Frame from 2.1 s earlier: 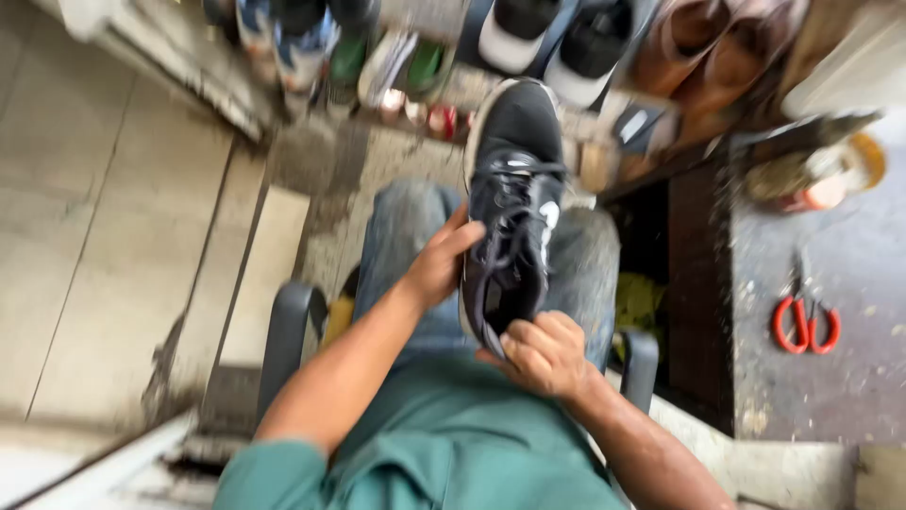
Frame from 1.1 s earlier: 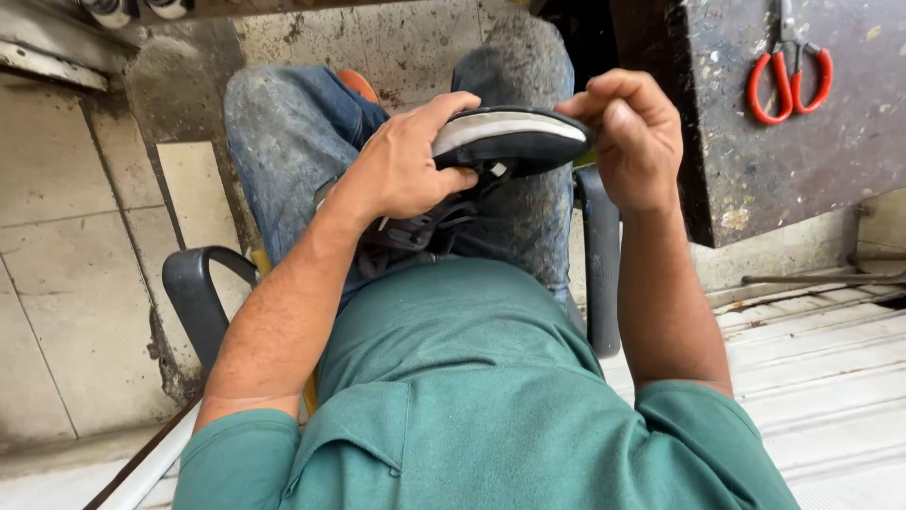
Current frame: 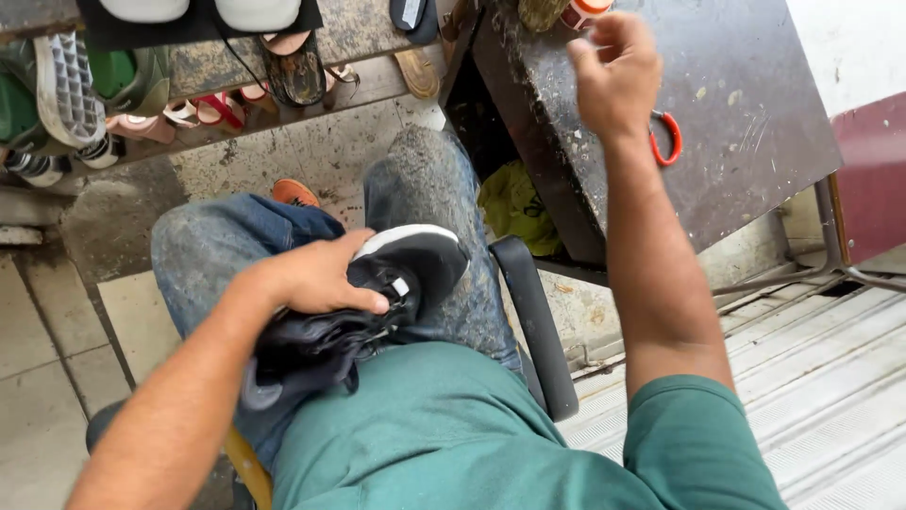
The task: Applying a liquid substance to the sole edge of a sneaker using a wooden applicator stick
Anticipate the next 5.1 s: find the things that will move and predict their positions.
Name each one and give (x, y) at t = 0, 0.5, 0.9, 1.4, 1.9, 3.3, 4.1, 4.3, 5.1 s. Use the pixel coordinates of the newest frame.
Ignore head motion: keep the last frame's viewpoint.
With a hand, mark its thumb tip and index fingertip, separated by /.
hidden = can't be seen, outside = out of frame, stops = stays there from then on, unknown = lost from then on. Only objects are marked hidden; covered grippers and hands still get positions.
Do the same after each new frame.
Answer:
glue-crusted glass jar: (539, 13) (567, 37) (589, 57) (614, 81) stops
red-handled pliers: (662, 132) (662, 132) (662, 132) (662, 132) (662, 132) (662, 132) (662, 132) (679, 142) (583, 182)
worn tool drawer: hidden hidden hidden (506, 101) (539, 128) (541, 184) (541, 184) (541, 184) (533, 177)
thin wooden brush: hidden hidden hidden hidden hidden (576, 117) (769, 110) (773, 100) (773, 100)
thick wooden brush: hidden hidden hidden hidden hidden (540, 140) (755, 135) (725, 240) (725, 240)
left hand: (384, 299)/(376, 239) (355, 269)/(344, 211) (325, 266)/(316, 207) (390, 162)/(390, 119) (503, 108)/(506, 109) (393, 65)/(392, 85) (254, 224)/(242, 196) (251, 229)/(238, 202) (376, 196)/(364, 139)
right hand: (574, 45)/(589, 31) outside/(564, 13) (566, 68)/(627, 41) (577, 214)/(613, 180) (627, 222)/(656, 207) (557, 212)/(555, 201) (730, 190)/(747, 172) (691, 156)/(692, 147) (574, 215)/(613, 185)

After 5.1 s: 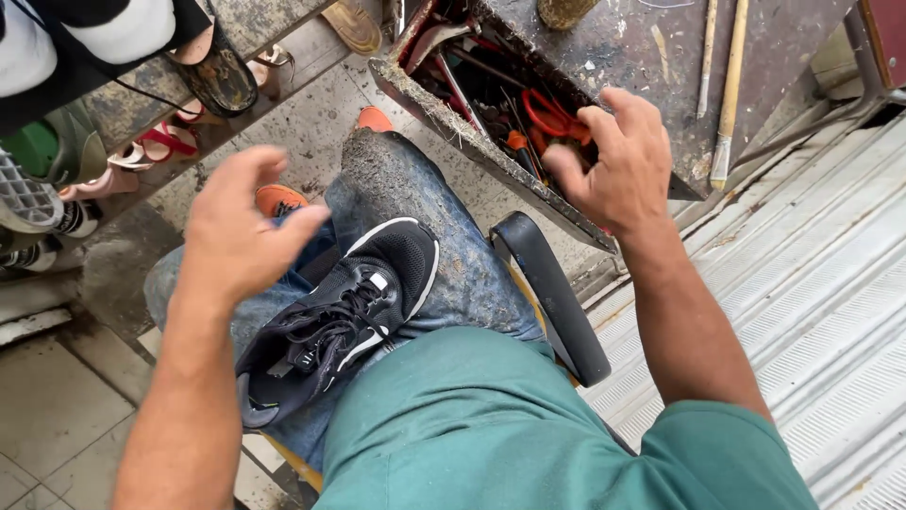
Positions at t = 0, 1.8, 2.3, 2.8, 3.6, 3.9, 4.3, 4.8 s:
black sneaker with white sole: (340, 320) (382, 335) (360, 349) (348, 331) (356, 321) (369, 326) (411, 288) (401, 283)
worn tool drawer: (495, 127) (591, 137) stops
thin wooden brush: (708, 54) hidden hidden hidden (377, 497) hidden (547, 355) (534, 343)
left hand: (326, 212)/(292, 154) (354, 402)/(309, 349) (452, 331)/(415, 281) (449, 311)/(412, 270) (375, 300)/(345, 228) (395, 286)/(387, 217) (443, 277)/(411, 190) (469, 288)/(409, 175)
right hand: (548, 162)/(584, 112) (713, 92)/(716, 84) unknown

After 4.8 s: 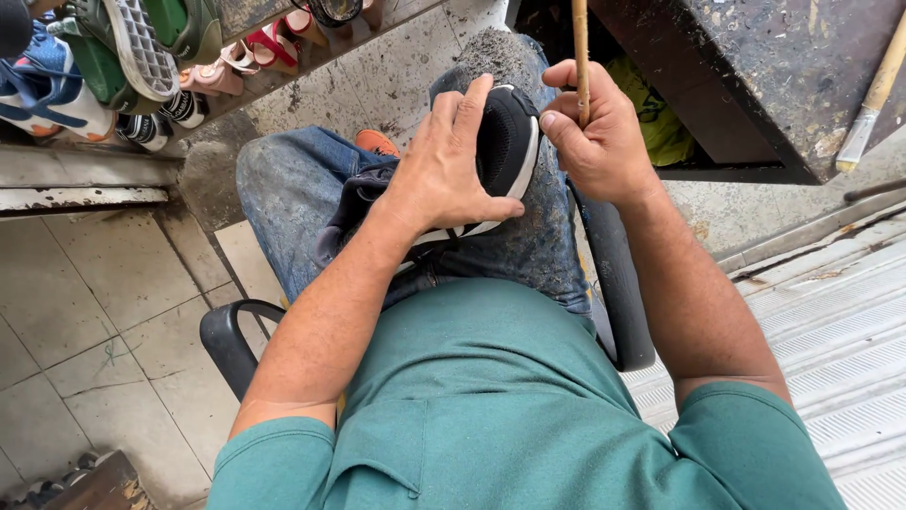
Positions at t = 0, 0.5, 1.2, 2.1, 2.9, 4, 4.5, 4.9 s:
black sneaker with white sole: (453, 184) (443, 191) (487, 169) (487, 169) (487, 169) (444, 196) stops
glue-crusted glass jar: hidden outside (642, 66) (685, 111) outside hidden outside outside
metal jar lid: hidden hidden hidden (715, 116) (835, 9) stops
thin wooden brush: (582, 60) outside outside (805, 70) outside (757, 174) outside outside
left hand: (519, 213)/(486, 74) (529, 223)/(500, 82) (633, 57)/(654, 1) (661, 155)/(705, 70) outside (533, 154)/(526, 111) (533, 160)/(535, 100) (532, 164)/(533, 99)
right hand: (548, 114)/(549, 84) outside (648, 7)/(660, 20) (710, 132)/(714, 82) outside (662, 150)/(653, 141) outside outside

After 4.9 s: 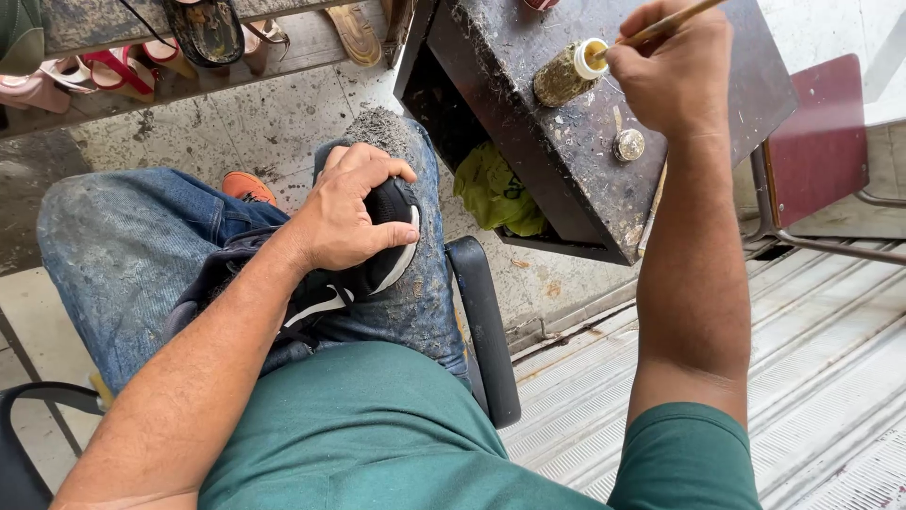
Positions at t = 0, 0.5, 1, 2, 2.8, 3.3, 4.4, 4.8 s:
thin wooden brush: (665, 25) (763, 30) (706, 77) (532, 259) (514, 268) (529, 266) (669, 28) (744, 47)
right hand: (617, 49)/(618, 42) (699, 39)/(712, 23) (682, 57)/(675, 74) (460, 230)/(477, 235) (458, 238)/(473, 248) (457, 239)/(475, 252) (606, 44)/(614, 40) (694, 51)/(705, 34)

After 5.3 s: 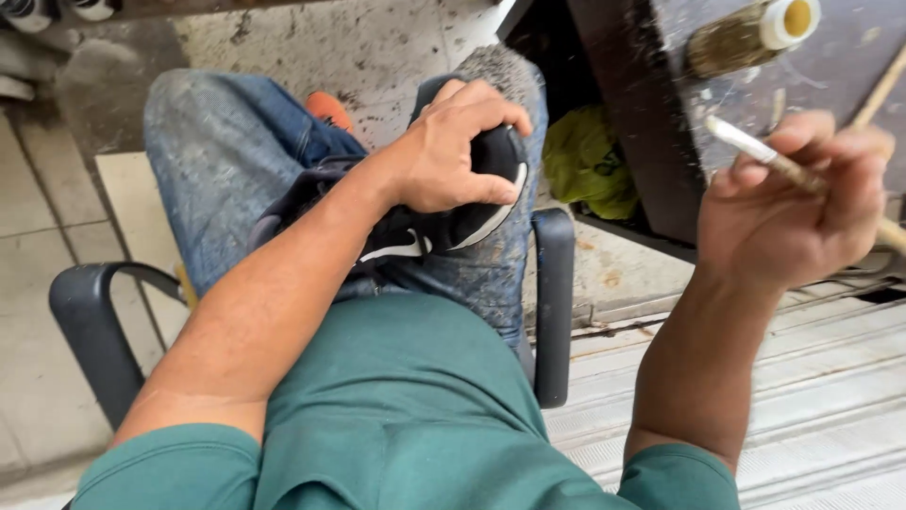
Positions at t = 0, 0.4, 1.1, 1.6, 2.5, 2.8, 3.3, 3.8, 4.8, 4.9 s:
thin wooden brush: (828, 191) (665, 255) (638, 268) (648, 269) (643, 257) (609, 261) (678, 270) (650, 256) (645, 259) (643, 262)
right hand: (861, 156)/(819, 162) (589, 210)/(605, 223) (559, 205)/(574, 219) (568, 208)/(587, 224) (566, 202)/(583, 216) (552, 202)/(566, 212) (581, 206)/(603, 223) (569, 198)/(591, 213) (575, 207)/(593, 219) (573, 208)/(591, 221)

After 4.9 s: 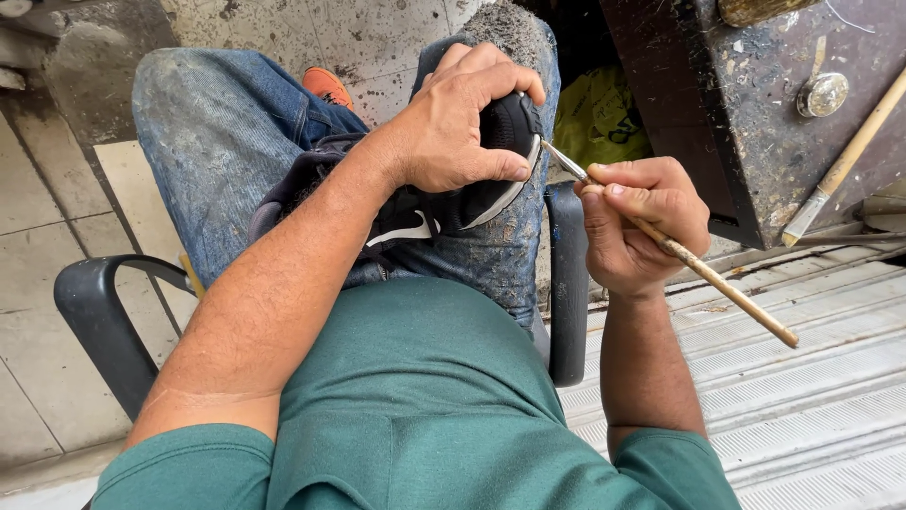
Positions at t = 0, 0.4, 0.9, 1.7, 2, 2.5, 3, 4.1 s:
black sneaker with white sole: (413, 201) (414, 199) (413, 201) (415, 203) (415, 202) (420, 211) (419, 207) (414, 223)
thin wooden brush: (670, 244) (648, 224) (678, 214) (707, 199) (730, 214) (608, 95) (583, 77) (620, 138)
left hand: (524, 176)/(541, 103) (520, 175)/(539, 103) (521, 175)/(537, 102) (523, 177)/(539, 104) (524, 176)/(539, 103) (515, 191)/(542, 128) (518, 184)/(539, 132) (490, 244)/(491, 93)
right hand: (592, 185)/(612, 199) (589, 186)/(606, 193) (595, 173)/(616, 181) (594, 157)/(618, 165) (602, 179)/(622, 190) (550, 159)/(543, 164) (532, 144)/(550, 150) (578, 171)/(540, 180)

